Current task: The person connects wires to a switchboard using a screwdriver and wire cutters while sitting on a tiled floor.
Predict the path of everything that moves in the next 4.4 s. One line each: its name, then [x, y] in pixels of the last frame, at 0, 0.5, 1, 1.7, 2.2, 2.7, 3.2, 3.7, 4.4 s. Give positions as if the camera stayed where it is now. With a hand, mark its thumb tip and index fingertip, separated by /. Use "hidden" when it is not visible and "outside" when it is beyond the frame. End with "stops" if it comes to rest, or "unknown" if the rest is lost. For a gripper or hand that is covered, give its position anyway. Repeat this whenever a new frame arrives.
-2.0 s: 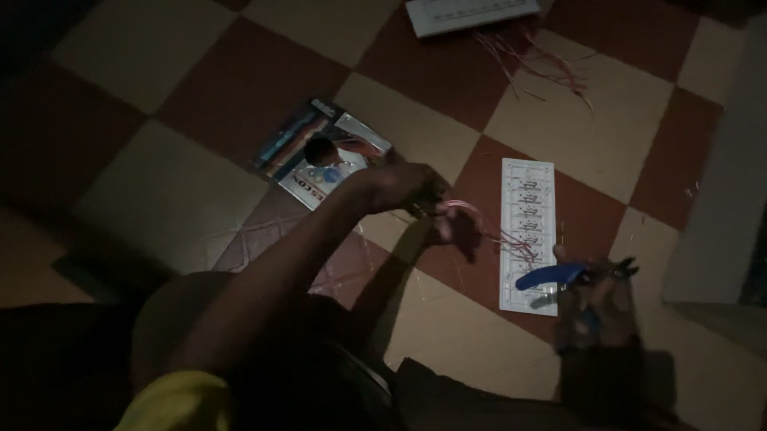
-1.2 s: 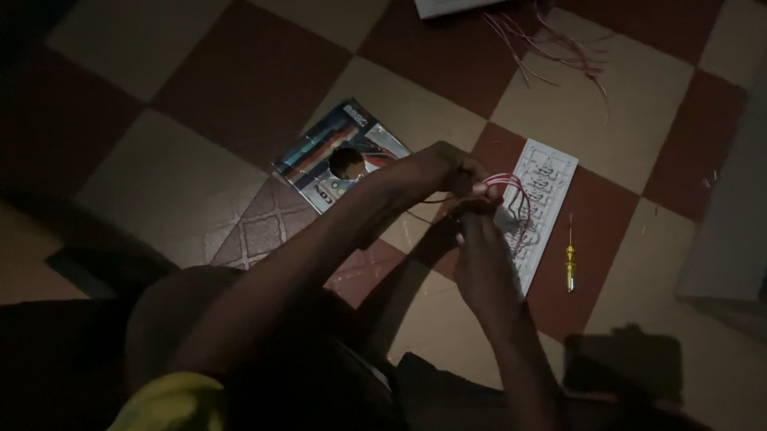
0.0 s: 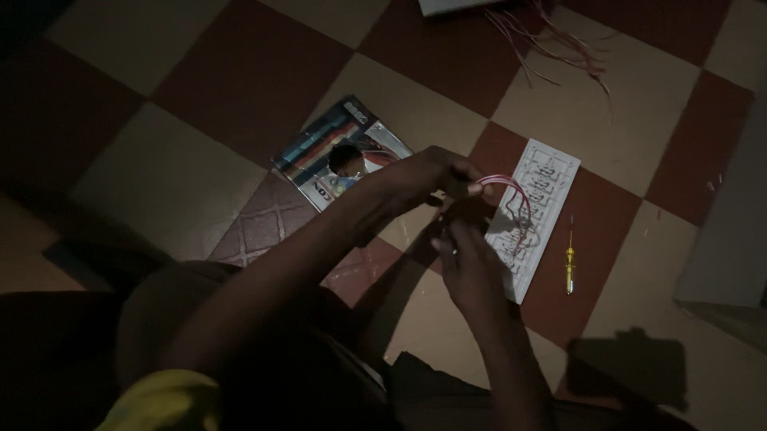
white switchboard with exposed terminals: [533, 217] [515, 211] stops
blue-handled wire cutters: [449, 239] [424, 300] [449, 285] [511, 266] [516, 247] [516, 240] [519, 245] [514, 257] [614, 248]
bunch of short red wires: [500, 181] [437, 188] stops
long red wire: [431, 200] [380, 149] [391, 158] [391, 158] [428, 183] [421, 194] [422, 189] [420, 196] [417, 206]
left hand: [477, 190]/[481, 192] [354, 204]/[359, 172] [337, 229]/[345, 213] [287, 188]/[288, 180] [491, 222]/[487, 221] [499, 220]/[504, 218] [496, 225]/[502, 220] [511, 245]/[491, 232] [507, 235]/[493, 230]
right hand: [437, 242]/[446, 234] [412, 311]/[425, 304] [441, 290]/[436, 272] [493, 253]/[501, 244] [504, 245]/[514, 233] [509, 238]/[514, 231] [507, 250]/[516, 238] [510, 267]/[514, 248] [598, 260]/[617, 241]

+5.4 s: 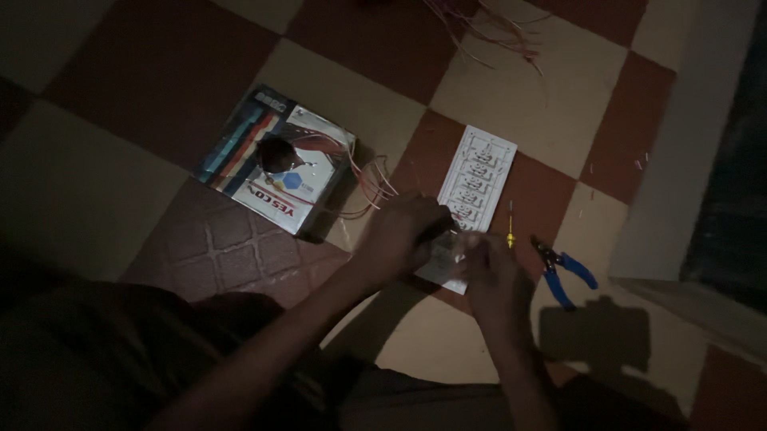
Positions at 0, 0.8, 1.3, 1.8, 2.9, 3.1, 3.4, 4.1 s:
left hand: [430, 243]/[445, 225] [435, 237]/[447, 223] [430, 235]/[446, 219] [437, 237]/[445, 220] [435, 232]/[444, 218] [436, 232]/[445, 220] [440, 230]/[442, 219] [444, 200]/[453, 192]
right hand: [474, 234]/[465, 237] [472, 230]/[454, 245] [475, 227]/[459, 243] [472, 232]/[457, 249] [474, 232]/[463, 225] [472, 232]/[466, 225] [463, 233]/[459, 226] [499, 240]/[523, 230]

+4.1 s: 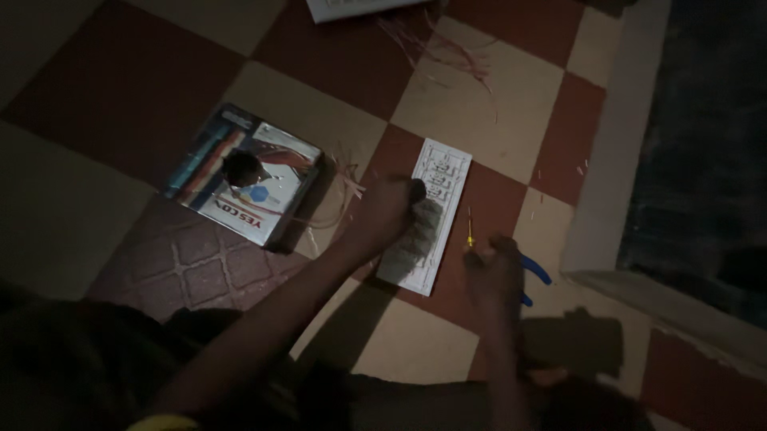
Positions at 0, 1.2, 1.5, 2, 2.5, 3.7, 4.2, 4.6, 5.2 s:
yellow screwdriver: [471, 239] [478, 254] [475, 251] [472, 254] [498, 202] [450, 215] [452, 218] [458, 219] [441, 221]
long red wire: [326, 220] [324, 199] [326, 198] [328, 194] [326, 190] [319, 200] [319, 200] [323, 202] [311, 191]
left hand: [409, 209]/[417, 201] [422, 214]/[429, 205] [432, 216]/[433, 209] [446, 213]/[436, 209] [443, 210]/[436, 207] [436, 237]/[447, 224] [437, 236]/[447, 223] [435, 237]/[441, 222] [414, 275]/[387, 262]
right hand: [461, 244]/[482, 235] [479, 279]/[494, 265] [477, 280]/[491, 270] [483, 248]/[494, 240] [526, 205]/[536, 191] [472, 220]/[470, 180] [471, 220]/[486, 173] [456, 220]/[474, 178] [446, 220]/[463, 203]

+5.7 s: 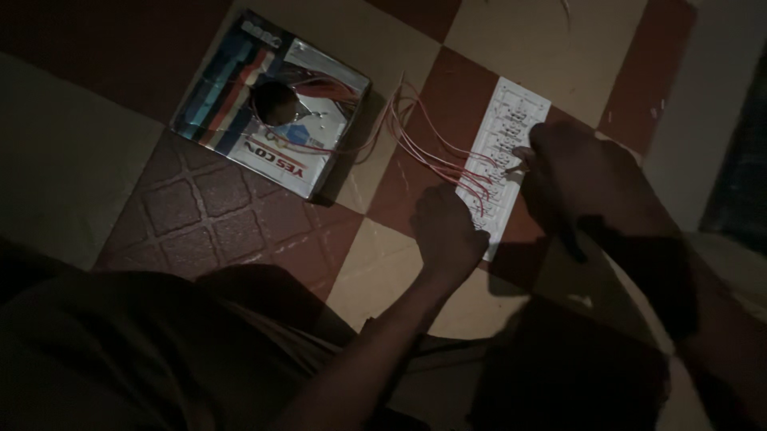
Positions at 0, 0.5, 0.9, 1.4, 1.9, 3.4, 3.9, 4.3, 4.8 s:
white switchboard with exposed terminals: [499, 168] [501, 168] [509, 158] [514, 158] [510, 160] [514, 157] [516, 160] [518, 156] [513, 160]
yellow screwdriver: [525, 165] [530, 173] [529, 175] [538, 182] [529, 182] [530, 177] [529, 181] [534, 176] [573, 182]
left hand: [480, 234]/[453, 199] [478, 239]/[451, 200] [479, 232]/[461, 206] [480, 219]/[475, 190] [482, 211]/[469, 190] [479, 216]/[474, 173] [479, 218]/[480, 167] [480, 220]/[479, 162] [490, 225]/[473, 173]
right hand: [525, 168]/[537, 149] [544, 194]/[545, 155] [540, 201]/[553, 176] [548, 203]/[561, 199] [531, 184]/[560, 201] [536, 180]/[556, 187] [559, 211]/[559, 190] [548, 197]/[568, 194] [559, 184]/[580, 186]

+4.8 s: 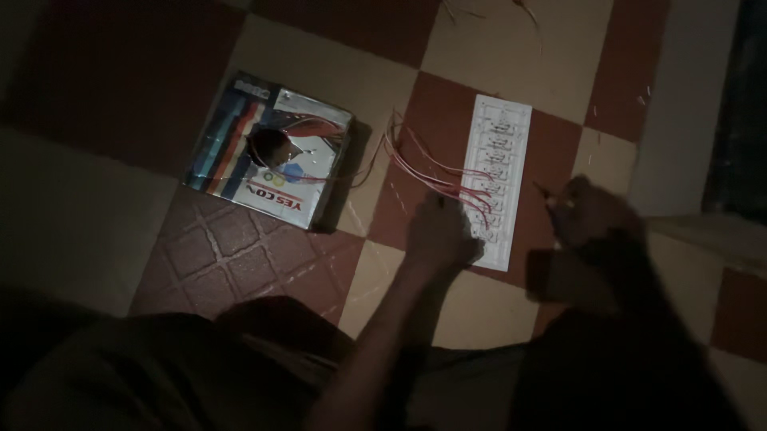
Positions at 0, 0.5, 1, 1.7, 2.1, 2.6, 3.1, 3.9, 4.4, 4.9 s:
white switchboard with exposed terminals: [494, 182] [477, 185] [492, 210] stops
blue-handled wire cutters: [561, 245] [561, 245] [561, 245] [574, 209] [495, 243] [494, 235] [599, 355] [613, 373] [565, 231] [536, 217]
yellow screwdriver: [551, 199] hidden hidden [538, 244] [538, 244] [538, 244] [538, 244] [538, 244] [538, 244] hidden
bunch of short red wires: [431, 177] [419, 176] [418, 203] [466, 228] [462, 233] [463, 237] [430, 239] stops
long red wire: [369, 166] [341, 171] [349, 140] [412, 148] [414, 156] [386, 174] hidden hidden [343, 164] [349, 184]
left hand: [480, 245]/[459, 197] [388, 159]/[399, 143] [367, 136]/[380, 116] [451, 220]/[454, 171] [450, 223]/[467, 172] [451, 229]/[471, 176] [355, 257]/[337, 218] [419, 404]/[422, 371] [397, 152]/[383, 142] [452, 163]/[460, 151]
right hand: [542, 201]/[564, 199] [443, 203]/[452, 181] [470, 213]/[489, 178] [551, 211]/[552, 196] [510, 237]/[495, 208] [501, 231]/[502, 212] [580, 321]/[591, 300] [572, 317]/[582, 300] [533, 222]/[541, 216] [516, 203]/[520, 185]

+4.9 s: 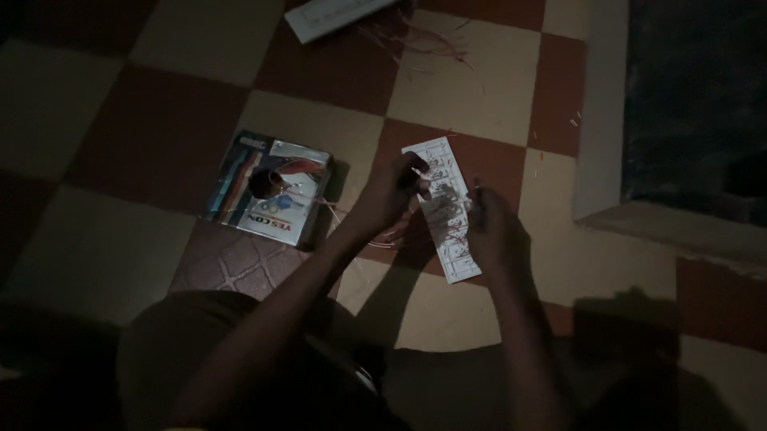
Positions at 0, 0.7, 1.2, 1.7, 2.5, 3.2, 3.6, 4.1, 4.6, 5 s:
blue-handled wire cutters: [476, 206] [455, 209] [449, 211] [468, 204] [544, 219] stops
left hand: [416, 182]/[423, 173] [437, 198]/[441, 197] [450, 211]/[425, 194] [450, 204]/[422, 204] [434, 194]/[434, 190] [440, 201]/[434, 193] [431, 205]/[430, 194] [432, 201]/[435, 191] stops
right hand: [474, 207]/[477, 193] [459, 221]/[457, 206] [447, 231]/[445, 208] [460, 211]/[467, 203] [447, 211]/[451, 191] [450, 206]/[449, 207] [452, 213]/[460, 192] [461, 207]/[452, 215] [456, 198]/[439, 209] [448, 213]/[449, 210]

